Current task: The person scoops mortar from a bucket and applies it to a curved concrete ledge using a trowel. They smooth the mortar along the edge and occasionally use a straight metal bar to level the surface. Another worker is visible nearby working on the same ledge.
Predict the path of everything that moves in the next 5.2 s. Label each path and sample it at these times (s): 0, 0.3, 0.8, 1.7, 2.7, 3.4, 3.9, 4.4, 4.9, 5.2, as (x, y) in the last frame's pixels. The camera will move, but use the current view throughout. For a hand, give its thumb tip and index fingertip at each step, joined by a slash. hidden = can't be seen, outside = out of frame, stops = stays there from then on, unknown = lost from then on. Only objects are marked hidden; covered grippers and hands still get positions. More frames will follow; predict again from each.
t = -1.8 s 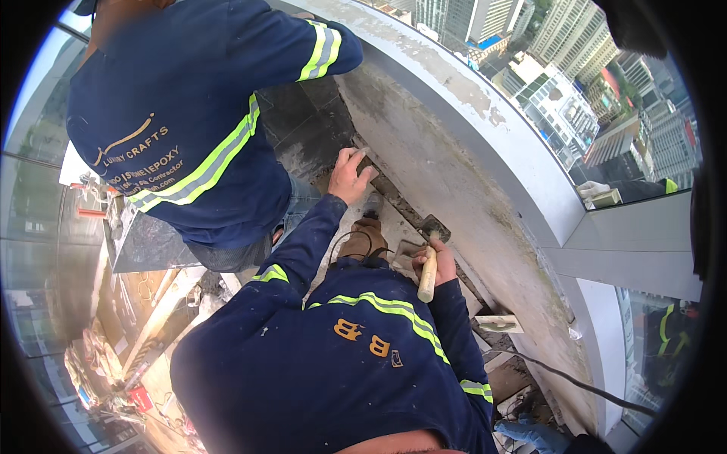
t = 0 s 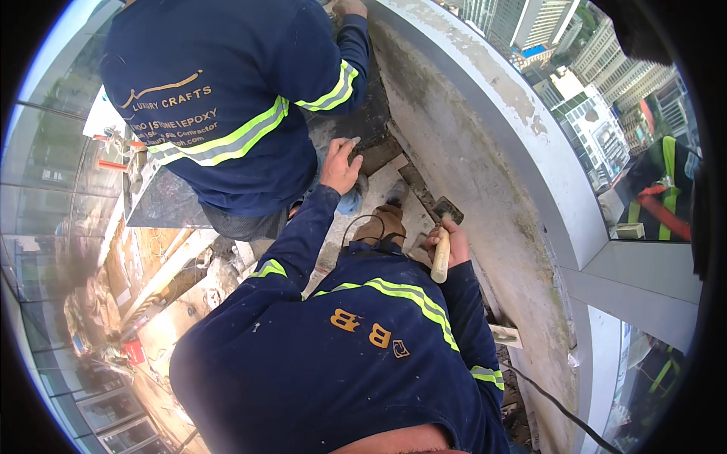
rubber mallet with wooden handle: (445, 234) (442, 234) (435, 235) (436, 234) (436, 234) (418, 228) (420, 217) (421, 220) (427, 224) (424, 225)
left hand: (359, 159)/(356, 140) (360, 164)/(358, 145) (353, 167)/(348, 152) (351, 163)/(346, 147) (353, 167)/(351, 150) (356, 103)/(354, 89) (387, 126)/(385, 113) (355, 154)/(352, 141) (355, 170)/(354, 156) (354, 173)/(352, 161)
right hand: (443, 219)/(443, 227) (440, 219)/(440, 227) (435, 219)/(434, 228) (436, 219)/(434, 226) (437, 219)/(435, 226) (419, 213)/(414, 218) (421, 204)/(417, 211) (421, 205)/(417, 212) stops

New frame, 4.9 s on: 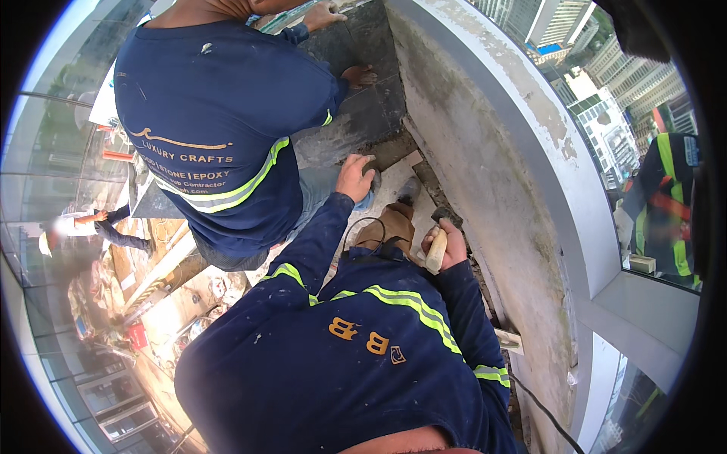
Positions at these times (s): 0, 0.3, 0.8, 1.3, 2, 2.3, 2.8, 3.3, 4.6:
rubber mallet with wooden handle: (442, 235) (439, 236) (438, 235) (435, 231) (435, 228) (406, 177) (393, 117) (415, 157) hidden
left hand: (370, 173)/(370, 158) (369, 177)/(368, 163) (368, 177)/(370, 164) (367, 179)/(369, 167) (370, 180)/(371, 167) (360, 164)/(360, 152) (356, 205)/(355, 196) (376, 177)/(375, 167) (338, 280)/(336, 277)
right hand: (442, 219)/(438, 227) (438, 219)/(434, 228) (438, 220)/(434, 228) (436, 215)/(431, 223) (435, 214)/(430, 220) (408, 165)/(401, 172) (385, 115)/(388, 119) (408, 175)/(417, 177) (469, 291)/(476, 293)

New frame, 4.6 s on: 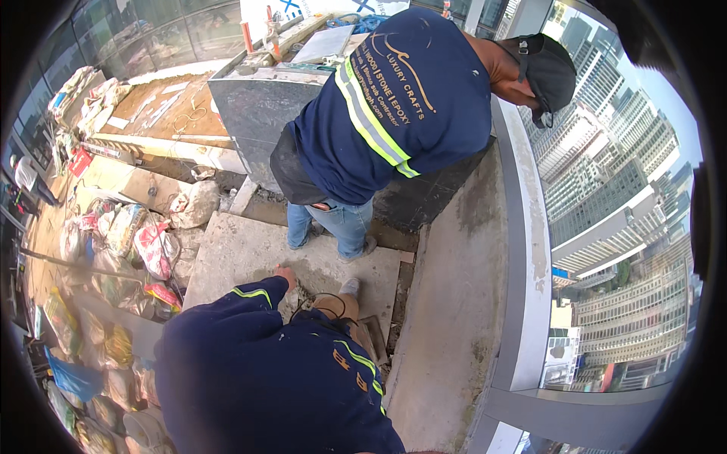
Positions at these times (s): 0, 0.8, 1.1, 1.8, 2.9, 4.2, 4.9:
rubber mallet with wooden handle: hidden hidden hidden hidden (424, 233) (421, 257) (424, 254)
left hand: (289, 285)/(288, 283) (257, 271)/(257, 270) (274, 352)/(270, 353) (277, 351)/(275, 349) (344, 229)/(345, 220) (466, 160)/(465, 155) (452, 137)/(447, 126)
right hand: (373, 379)/(378, 386) (251, 233)/(260, 232) (256, 253)/(265, 250) (410, 253)/(417, 252) (419, 229)/(417, 236) (416, 248)/(413, 253) (418, 251)/(416, 256)

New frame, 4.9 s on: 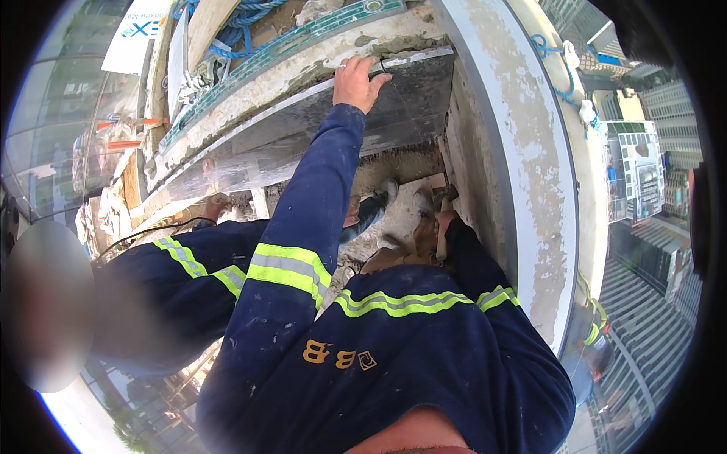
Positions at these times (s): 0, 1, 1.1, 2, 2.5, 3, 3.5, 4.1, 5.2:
rubber mallet with wooden handle: (443, 212) (434, 214) (433, 213) (436, 211) (453, 206) (447, 204) (443, 202) (405, 132) (401, 123)
left hand: (389, 77)/(369, 62) (396, 77)/(378, 63) (395, 78)/(377, 64) (394, 74)/(380, 62) (400, 78)/(388, 64) (398, 78)/(388, 61) (312, 87)/(299, 78) (411, 70)/(397, 63) (413, 71)/(405, 64)
right hand: (434, 213)/(435, 218) (425, 204)/(424, 211) (425, 204)/(424, 210) (426, 203)/(428, 208) (444, 199)/(443, 207) (441, 195)/(440, 206) (434, 187)/(433, 194) (401, 114)/(396, 121) (399, 107)/(393, 114)

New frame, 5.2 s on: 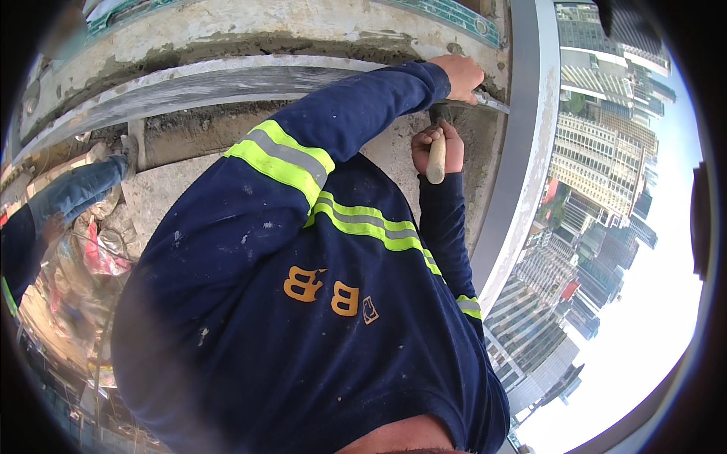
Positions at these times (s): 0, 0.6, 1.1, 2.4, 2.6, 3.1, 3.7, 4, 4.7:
rubber mallet with wooden handle: (438, 136) (483, 66) outside outside stops
left hand: (474, 103)/(464, 87) (460, 121)/(472, 100) (218, 249)/(208, 252) (237, 271)/(236, 275) (240, 285)/(241, 287) (242, 281)/(244, 280) (211, 282)/(215, 282) (223, 275)/(225, 278) (203, 275)/(206, 274)
right hand: (444, 123)/(442, 129) (476, 125)/(491, 106) outside (209, 37)/(218, 20) (224, 31)/(240, 19) (243, 52)/(236, 35) (278, 25)/(268, 24) (417, 32)/(412, 28) (473, 48)/(465, 42)

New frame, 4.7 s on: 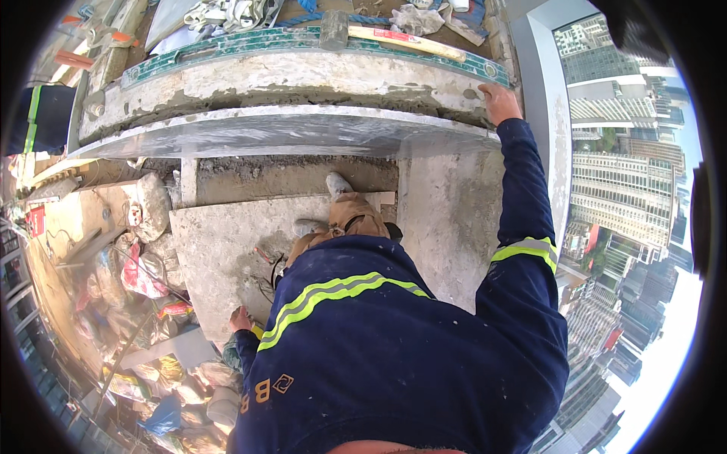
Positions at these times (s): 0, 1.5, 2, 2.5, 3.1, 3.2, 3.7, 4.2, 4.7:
left hand: (242, 305)/(244, 305) (254, 300)/(253, 302) (325, 336)/(331, 337) (295, 345)/(305, 345) (288, 324)/(297, 317) (288, 319)/(296, 311) (249, 354)/(252, 349) (253, 326)/(253, 321) (255, 330)/(253, 327)
right hand: (487, 92)/(481, 87) (380, 104)/(374, 84) (184, 213)/(176, 203) (171, 233)/(170, 228) (160, 363)/(165, 362) (166, 365)/(168, 365) (224, 360)/(227, 359) (248, 324)/(248, 324) (247, 327)/(248, 325)

